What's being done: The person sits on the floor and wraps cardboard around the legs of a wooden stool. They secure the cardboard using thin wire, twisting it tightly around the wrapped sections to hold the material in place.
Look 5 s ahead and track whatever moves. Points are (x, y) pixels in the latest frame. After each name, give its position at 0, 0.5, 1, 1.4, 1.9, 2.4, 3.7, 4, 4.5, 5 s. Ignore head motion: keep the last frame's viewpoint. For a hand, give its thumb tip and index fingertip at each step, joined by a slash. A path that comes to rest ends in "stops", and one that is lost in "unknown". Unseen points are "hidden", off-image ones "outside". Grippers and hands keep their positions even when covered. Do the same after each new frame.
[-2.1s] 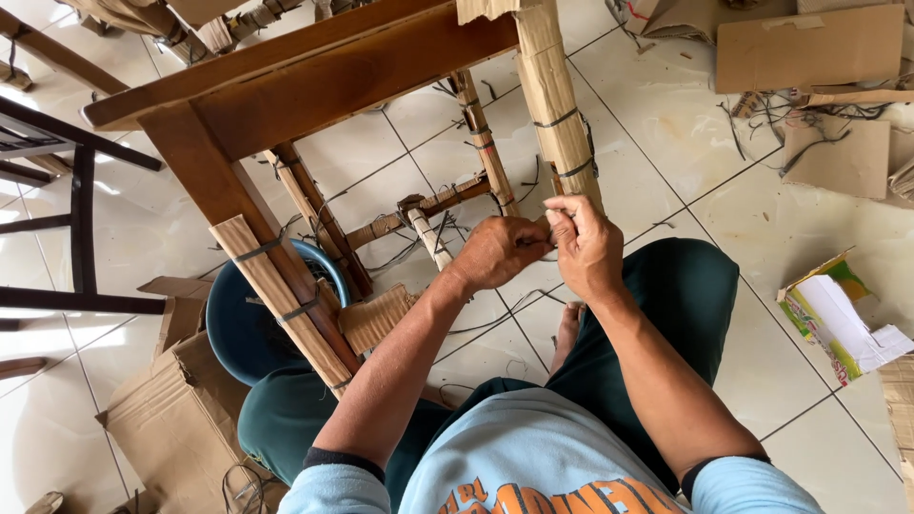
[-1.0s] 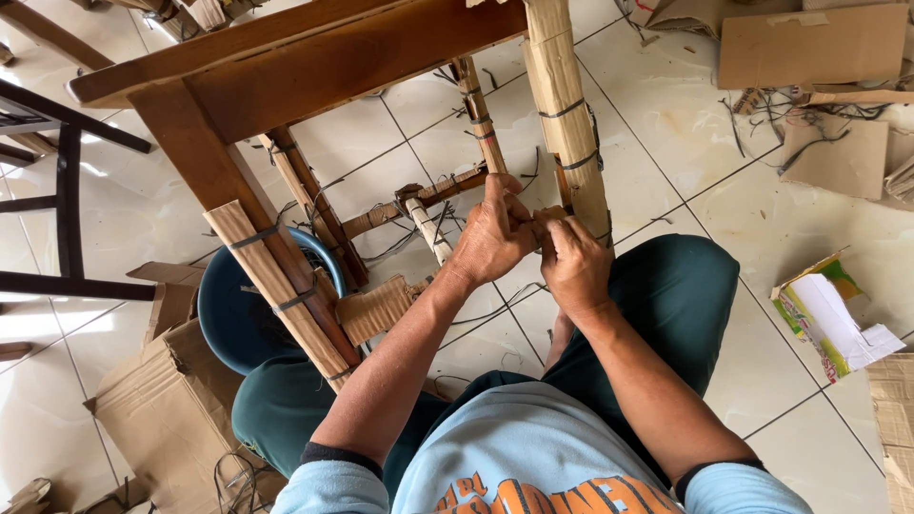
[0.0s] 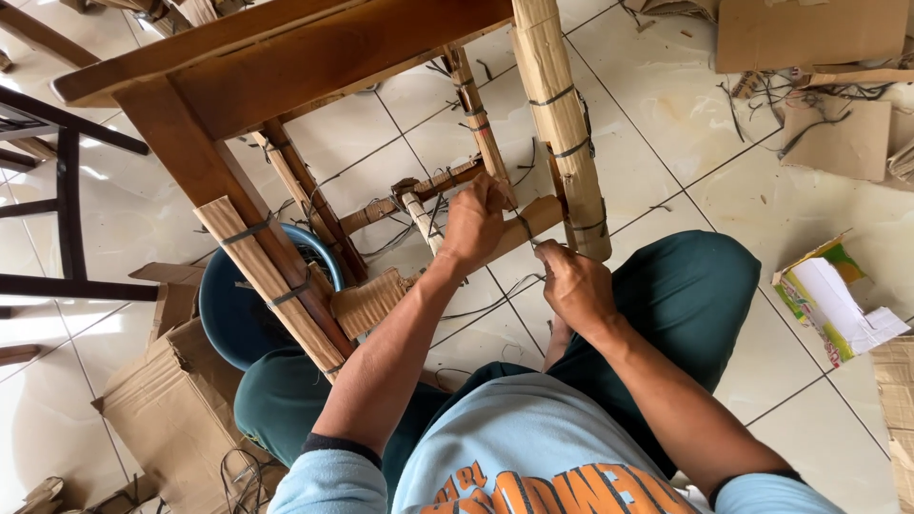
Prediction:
thin gray wire tie: (524, 227) (533, 238) (560, 192) (547, 203) (524, 206) (520, 208) (532, 215) (534, 215) (526, 233) (519, 227)
left hand: (500, 190)/(504, 201) (552, 207)/(543, 217) (546, 220)/(548, 222) (545, 217)/(548, 221) (529, 222)/(529, 188) (529, 218)/(517, 178) (526, 220)/(521, 219) (524, 219)/(523, 219) (505, 219)/(502, 223) (498, 245)/(489, 213)
right hand: (550, 258)/(537, 255) (549, 266)/(541, 265) (600, 179)/(593, 165) (549, 213)/(549, 211) (524, 219)/(525, 205) (526, 209)/(527, 213) (531, 215)/(526, 221) (533, 209)/(533, 214) (535, 257)/(533, 259) (542, 257)/(534, 244)

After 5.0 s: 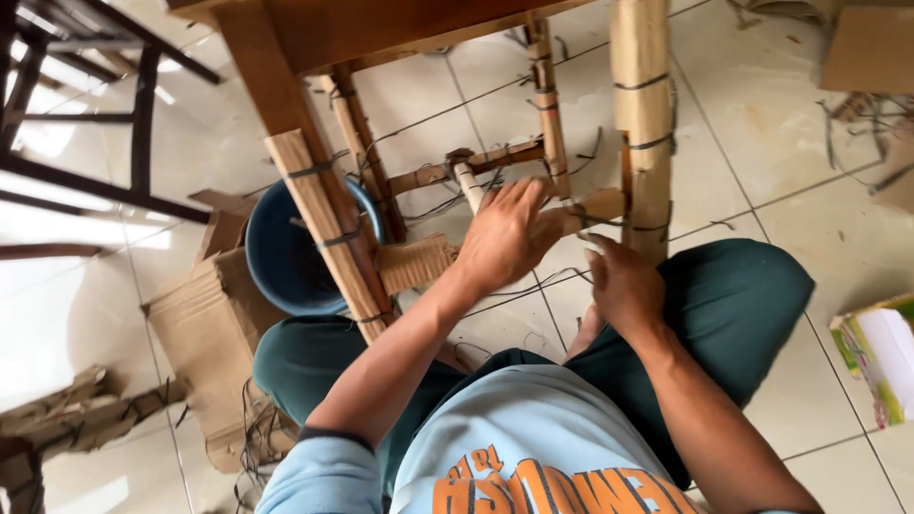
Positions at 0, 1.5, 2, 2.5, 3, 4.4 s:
thin gray wire tie: hidden hidden (276, 213) (314, 307) (442, 291) (384, 230)
left hand: (556, 229)/(553, 195) (314, 276)/(325, 274) (277, 234)/(282, 233) (301, 312)/(308, 311) (405, 269)/(402, 258) (412, 277)/(411, 279)
right hand: (596, 251)/(589, 236) (426, 256)/(429, 236) (438, 262)/(435, 238) (358, 372)/(361, 290) (479, 309)/(470, 318) (389, 200)/(402, 213)

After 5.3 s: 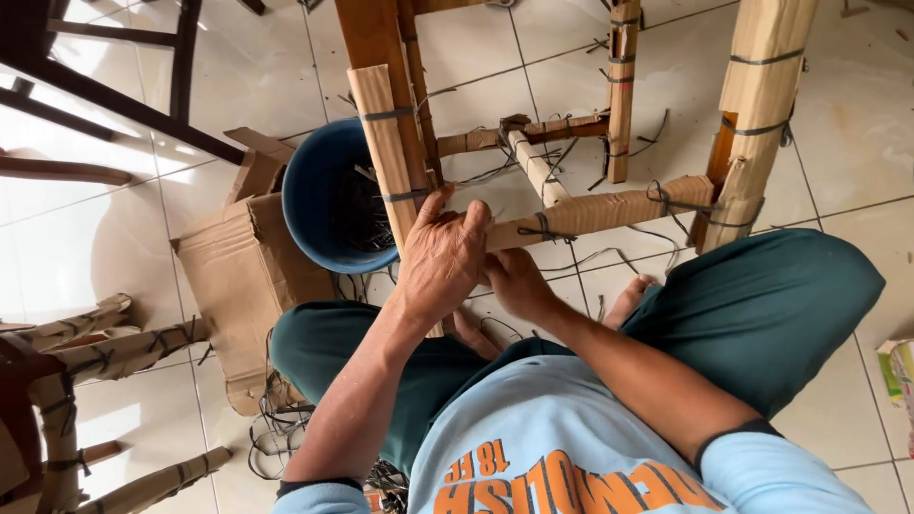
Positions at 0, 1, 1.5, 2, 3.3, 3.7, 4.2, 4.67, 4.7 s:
thin gray wire tie: (483, 246) (482, 210) (484, 201) (490, 245) (506, 245) (492, 261) (489, 234) (480, 243) (480, 243)
left hand: (483, 245)/(479, 230) (491, 244)/(485, 250) (484, 231)/(484, 240) (486, 240)/(493, 240) (473, 227)/(471, 224) (494, 236)/(496, 231) (485, 241)/(483, 239) (469, 246)/(476, 241) (467, 247)/(474, 239)
right hand: (483, 259)/(477, 268) (480, 171)/(481, 166) (496, 243)/(498, 250) (499, 256)/(489, 255) (498, 283)/(494, 285) (501, 280)/(500, 285) (499, 246)/(499, 212) (501, 252)/(501, 247) (500, 251)/(499, 248)

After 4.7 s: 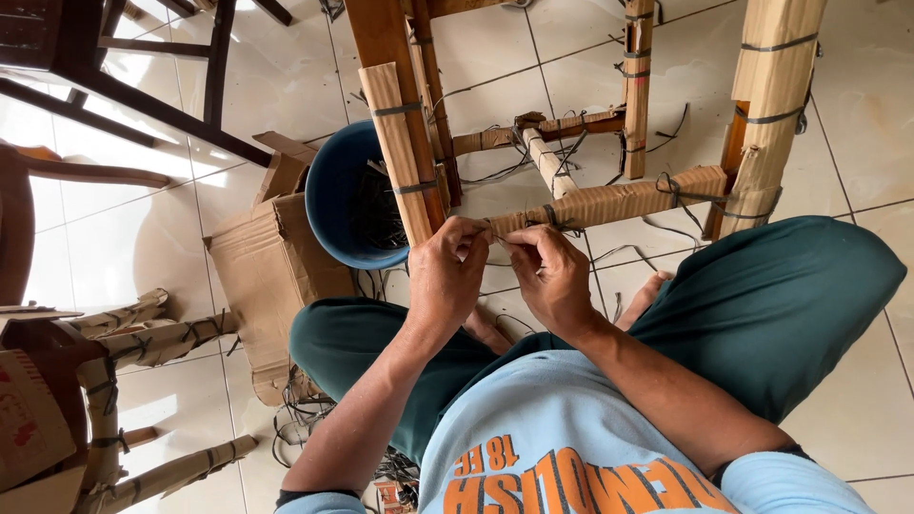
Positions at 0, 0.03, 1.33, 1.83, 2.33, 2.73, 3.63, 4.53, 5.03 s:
left hand: (479, 237)/(485, 233) (477, 238)/(483, 230) (473, 207)/(476, 208) (457, 245)/(452, 240) (451, 217)/(453, 203) (460, 197)/(445, 220) (485, 192)/(462, 213) (495, 194)/(479, 217) (492, 190)/(477, 213)
right hand: (510, 243)/(510, 238) (509, 242)/(508, 239) (504, 263)/(502, 265) (515, 268)/(499, 259) (519, 230)/(498, 236) (525, 279)/(500, 275) (528, 299)/(518, 297) (547, 331)/(531, 339) (538, 324)/(530, 342)

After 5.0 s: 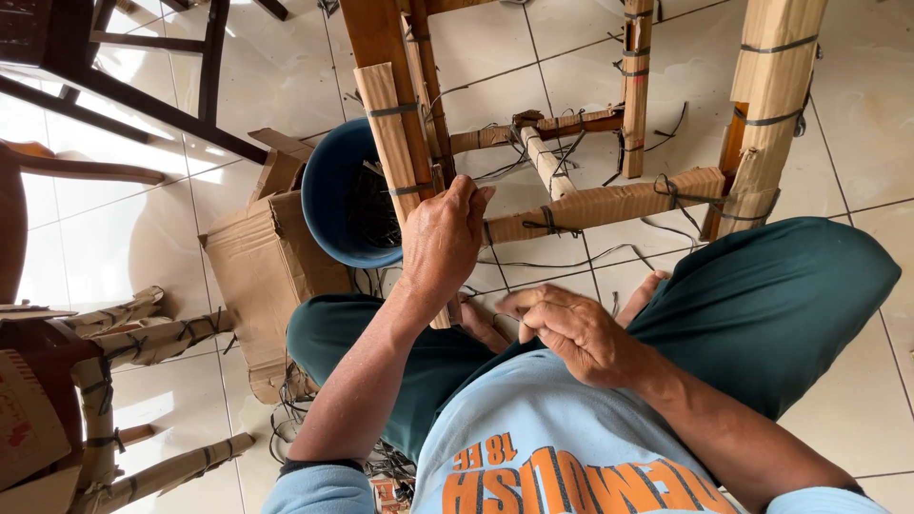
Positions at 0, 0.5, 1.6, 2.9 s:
thin gray wire tie: (488, 240) (488, 233) (507, 243) (507, 225)
left hand: (488, 188)/(473, 211) (481, 192)/(468, 211) (525, 221)/(504, 222) (488, 232)/(499, 220)
right hand: (534, 323)/(526, 341) (493, 225)/(500, 238) (526, 245)/(526, 255) (540, 235)/(538, 241)

